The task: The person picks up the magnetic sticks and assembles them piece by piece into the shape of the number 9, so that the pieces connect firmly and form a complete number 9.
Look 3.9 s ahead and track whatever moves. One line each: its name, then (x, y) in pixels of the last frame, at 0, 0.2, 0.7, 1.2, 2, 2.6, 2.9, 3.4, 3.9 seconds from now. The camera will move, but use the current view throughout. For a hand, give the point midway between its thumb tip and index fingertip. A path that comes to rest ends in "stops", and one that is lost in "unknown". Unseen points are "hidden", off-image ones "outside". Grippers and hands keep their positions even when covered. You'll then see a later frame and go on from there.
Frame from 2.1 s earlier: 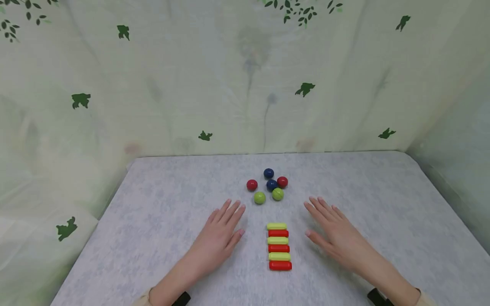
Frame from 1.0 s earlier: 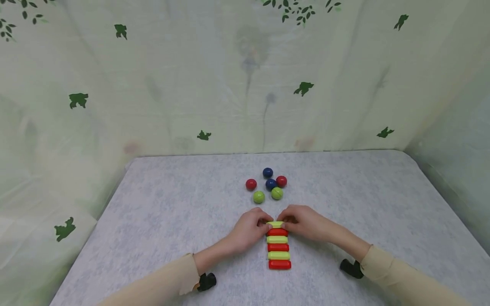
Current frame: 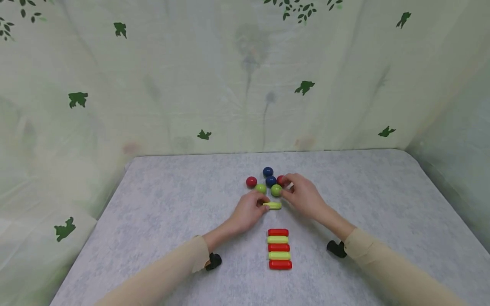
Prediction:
yellow-green magnetic stick: (273, 206) (272, 206) (271, 201) (271, 198) (273, 191) stops
red magnetic stick: (278, 232) (278, 232) (278, 232) (278, 232) (278, 232) (278, 232) (278, 232) (278, 231) (260, 209)
green magnetic ball: (276, 190) (276, 190) (287, 197) (285, 197) (288, 189) stops
left hand: (263, 205) (263, 205) (261, 201) (258, 191) (254, 190) (255, 194) (266, 219) (273, 231) (255, 207)

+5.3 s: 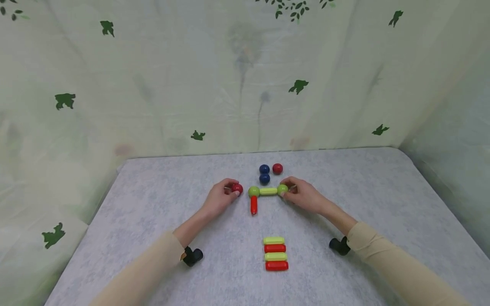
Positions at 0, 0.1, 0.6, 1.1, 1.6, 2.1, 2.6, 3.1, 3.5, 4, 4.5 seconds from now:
yellow-green magnetic stick: (273, 241) (273, 241) (273, 241) (273, 241) (273, 241) (273, 241) (273, 233) (269, 219) stops
red magnetic ball: (237, 190) (237, 194) (245, 221) (253, 219) stops
left hand: (231, 188) (231, 193) (238, 219) (248, 217) stops
right hand: (274, 190) (274, 191) (274, 190) (274, 190) (277, 194) (269, 237) (265, 233) (265, 217) (270, 236) (264, 246) (264, 247)

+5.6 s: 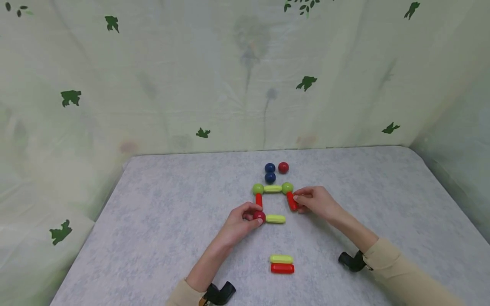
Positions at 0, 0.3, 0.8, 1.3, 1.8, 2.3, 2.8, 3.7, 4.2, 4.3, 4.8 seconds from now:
red magnetic ball: (283, 167) (283, 167) (283, 168) (291, 172) (300, 210) (292, 222) (292, 217) stops
right hand: (287, 196) (287, 179) (275, 166) (282, 172) (289, 210) (283, 221) (282, 201) (282, 199) (283, 226) (280, 238) (271, 258)

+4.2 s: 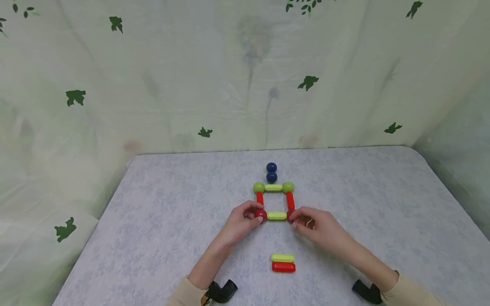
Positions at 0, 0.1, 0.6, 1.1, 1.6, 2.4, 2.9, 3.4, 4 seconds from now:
yellow-green magnetic stick: (283, 258) (283, 258) (281, 258) (294, 238) (296, 232) stops
blue magnetic ball: (272, 177) (272, 177) (272, 177) (272, 177) (272, 177) (272, 177) (271, 178) (274, 171) (306, 214)
right hand: (284, 225) (281, 237) (272, 257) (284, 235) (288, 229) (281, 179) (263, 176) (267, 171) (295, 213)

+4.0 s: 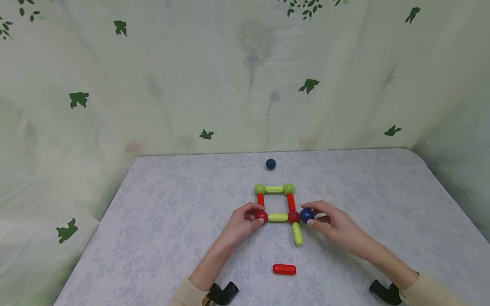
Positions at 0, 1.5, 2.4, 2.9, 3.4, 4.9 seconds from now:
red magnetic stick: (284, 269) (284, 269) (278, 253) stops
blue magnetic ball: (307, 215) (300, 252) stops
left hand: (257, 215) (274, 252) (269, 257) (271, 254) (244, 210) (265, 162)
right hand: (296, 214) (290, 251) stops

